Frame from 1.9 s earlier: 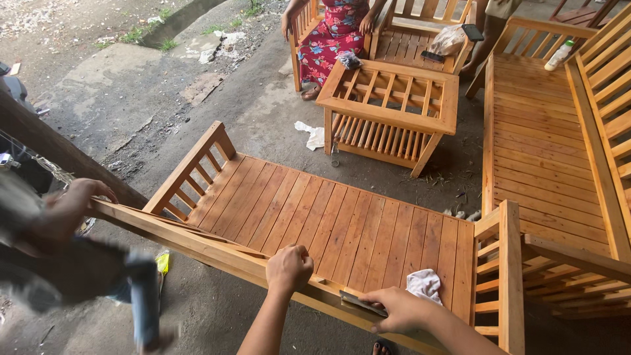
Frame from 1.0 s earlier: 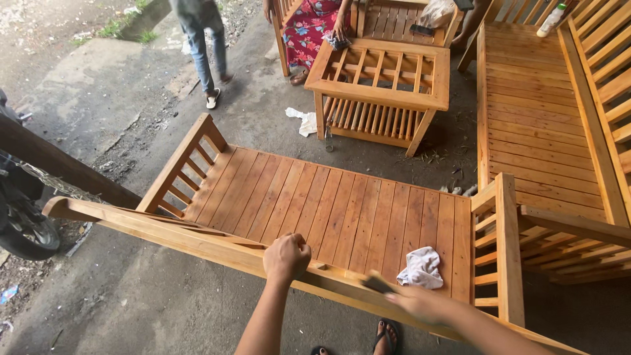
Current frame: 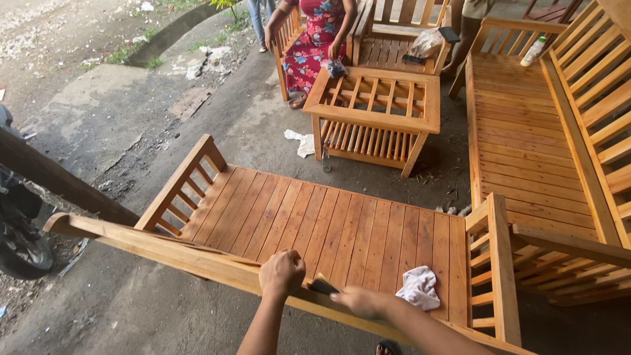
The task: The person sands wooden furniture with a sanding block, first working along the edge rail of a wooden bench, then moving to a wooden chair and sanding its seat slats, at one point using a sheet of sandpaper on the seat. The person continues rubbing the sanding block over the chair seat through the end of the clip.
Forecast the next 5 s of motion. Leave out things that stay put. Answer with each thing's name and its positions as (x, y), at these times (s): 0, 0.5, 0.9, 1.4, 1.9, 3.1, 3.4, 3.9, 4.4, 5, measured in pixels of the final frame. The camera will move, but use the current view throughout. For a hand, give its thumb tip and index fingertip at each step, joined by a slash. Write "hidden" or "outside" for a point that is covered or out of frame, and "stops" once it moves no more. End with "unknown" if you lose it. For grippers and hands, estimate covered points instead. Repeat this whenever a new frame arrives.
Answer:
dark sandpaper sheet: (323, 287) (406, 308) (377, 300) (328, 288) (396, 301) (419, 310) (338, 290) (415, 311) (369, 299) (361, 304)
right hand: (339, 298)/(347, 306) (407, 314)/(416, 330) (390, 310)/(394, 321) (342, 299)/(348, 307) (395, 307)/(403, 319) (426, 318)/(429, 333) (351, 300)/(358, 312) (419, 315)/(419, 319) (380, 309)/(384, 324) (364, 318)/(367, 302)

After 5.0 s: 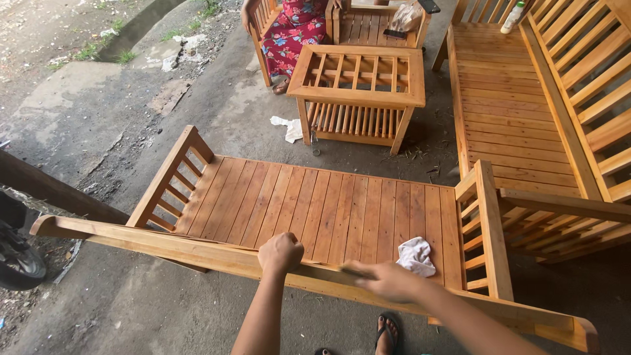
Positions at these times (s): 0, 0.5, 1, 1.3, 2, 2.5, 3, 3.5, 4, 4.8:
dark sandpaper sheet: (357, 272) (331, 267) (355, 266) (365, 267) (344, 264) (353, 258) (353, 235) (329, 258) (319, 250) (285, 243)
left hand: (294, 243)/(297, 245) (294, 240)/(294, 247) (293, 237)/(295, 242) (293, 238)/(295, 243) (294, 238)/(295, 243) (298, 239)/(298, 239) (340, 220)/(350, 227) (328, 260)/(318, 264) (311, 259)/(326, 244) (296, 241)/(281, 249)
right hand: (361, 284)/(363, 269) (341, 276)/(343, 274) (361, 272)/(371, 283) (373, 273)/(383, 288) (348, 271)/(362, 283) (361, 259)/(374, 276) (376, 217)/(364, 222) (388, 265)/(390, 273) (403, 246)/(401, 249) (400, 243)/(399, 251)

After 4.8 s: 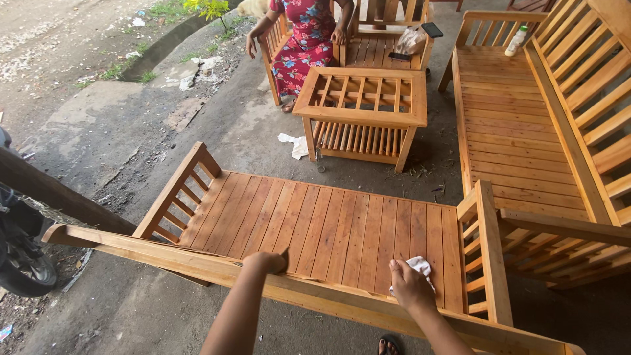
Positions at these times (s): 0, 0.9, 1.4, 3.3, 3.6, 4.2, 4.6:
dark sandpaper sheet: (282, 259) (333, 274) (269, 257) (383, 289) (278, 263) (285, 266) (370, 285)
left hand: (293, 258)/(278, 265) (345, 272)/(335, 273) (279, 260)/(272, 260) (377, 295)/(368, 302) (284, 272)/(273, 277) (272, 268)/(290, 262) (361, 289)/(364, 284)
right hand: (392, 261)/(393, 270) (389, 260)/(392, 261) (390, 262)/(393, 260) (389, 261)/(394, 254) (379, 269)/(388, 256) (383, 269)/(390, 258) (387, 270)/(393, 257)

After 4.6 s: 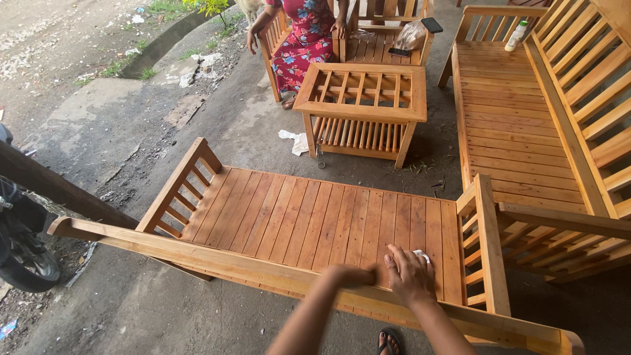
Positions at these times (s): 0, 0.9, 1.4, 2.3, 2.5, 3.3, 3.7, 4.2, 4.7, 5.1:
dark sandpaper sheet: (371, 273) (378, 281) (298, 257) (326, 265) (314, 262) (354, 271) (294, 255) (361, 270) (361, 271) (285, 255)
left hand: (361, 277)/(364, 273) (391, 288)/(387, 291) (304, 258)/(292, 266) (325, 270)/(315, 278) (313, 265)/(304, 271) (349, 274)/(339, 280) (292, 257)/(291, 263) (359, 276)/(353, 278) (363, 280)/(355, 281) (293, 268)/(287, 260)
right hand: (387, 257)/(393, 246) (383, 253)/(383, 246) (371, 257)/(375, 253) (373, 255)/(376, 262) (373, 255)/(377, 264) (373, 253)/(377, 260) (371, 253)/(375, 260) (372, 253)/(376, 248) (373, 254)/(376, 249) (369, 257)/(374, 254)

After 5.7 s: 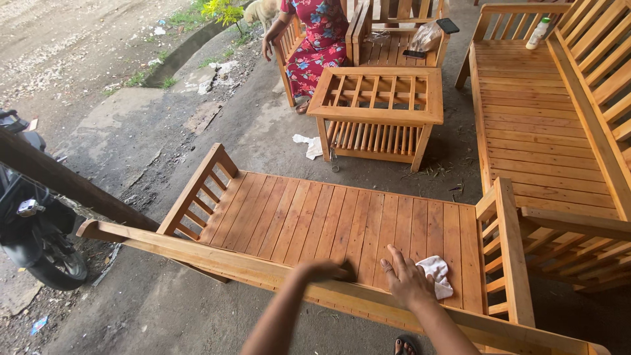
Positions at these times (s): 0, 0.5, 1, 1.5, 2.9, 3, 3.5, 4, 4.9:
dark sandpaper sheet: (345, 270) (379, 278) (305, 262) (310, 261) (310, 261) (289, 258) (316, 267) (369, 271) (224, 254)
left hand: (351, 276)/(345, 280) (370, 282)/(364, 285) (305, 262)/(302, 269) (320, 255)/(308, 271) (330, 260)/(320, 262) (308, 257)/(297, 258) (326, 271)/(321, 279) (387, 294)/(383, 266) (259, 256)/(245, 237)
right hand: (383, 262)/(392, 245) (385, 262)/(392, 246) (380, 265)/(387, 251) (378, 266)/(384, 258) (389, 255)/(392, 249) (388, 256)/(392, 249) (421, 250)/(410, 251) (419, 252)/(410, 251) (399, 252)/(398, 247)

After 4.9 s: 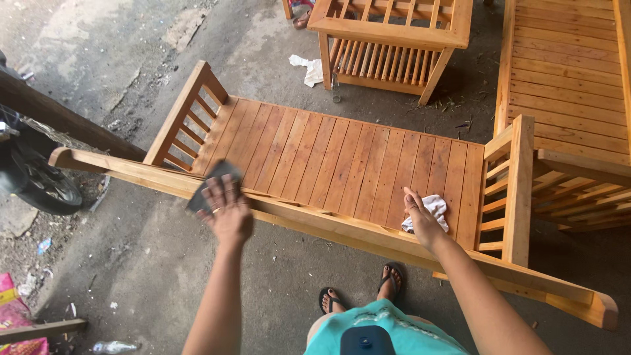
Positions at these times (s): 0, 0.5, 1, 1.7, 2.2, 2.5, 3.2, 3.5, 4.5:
dark sandpaper sheet: (215, 189) (315, 207) (334, 219) (372, 220) (324, 207) (369, 215) (300, 155) (238, 173) (196, 167)
left hand: (254, 192)/(238, 171) (333, 209)/(328, 213) (368, 218)/(361, 223) (375, 220)/(373, 221) (333, 208)/(325, 211) (361, 217)/(357, 222) (216, 154)/(220, 150) (156, 159)/(138, 155) (154, 157)/(120, 167)
right hand: (408, 193)/(406, 187) (389, 183)/(388, 171) (372, 201)/(369, 185) (380, 193)/(378, 182) (367, 198)/(375, 183) (377, 183)/(377, 180) (299, 169)/(292, 160) (237, 179)/(231, 174) (195, 169)/(191, 173)

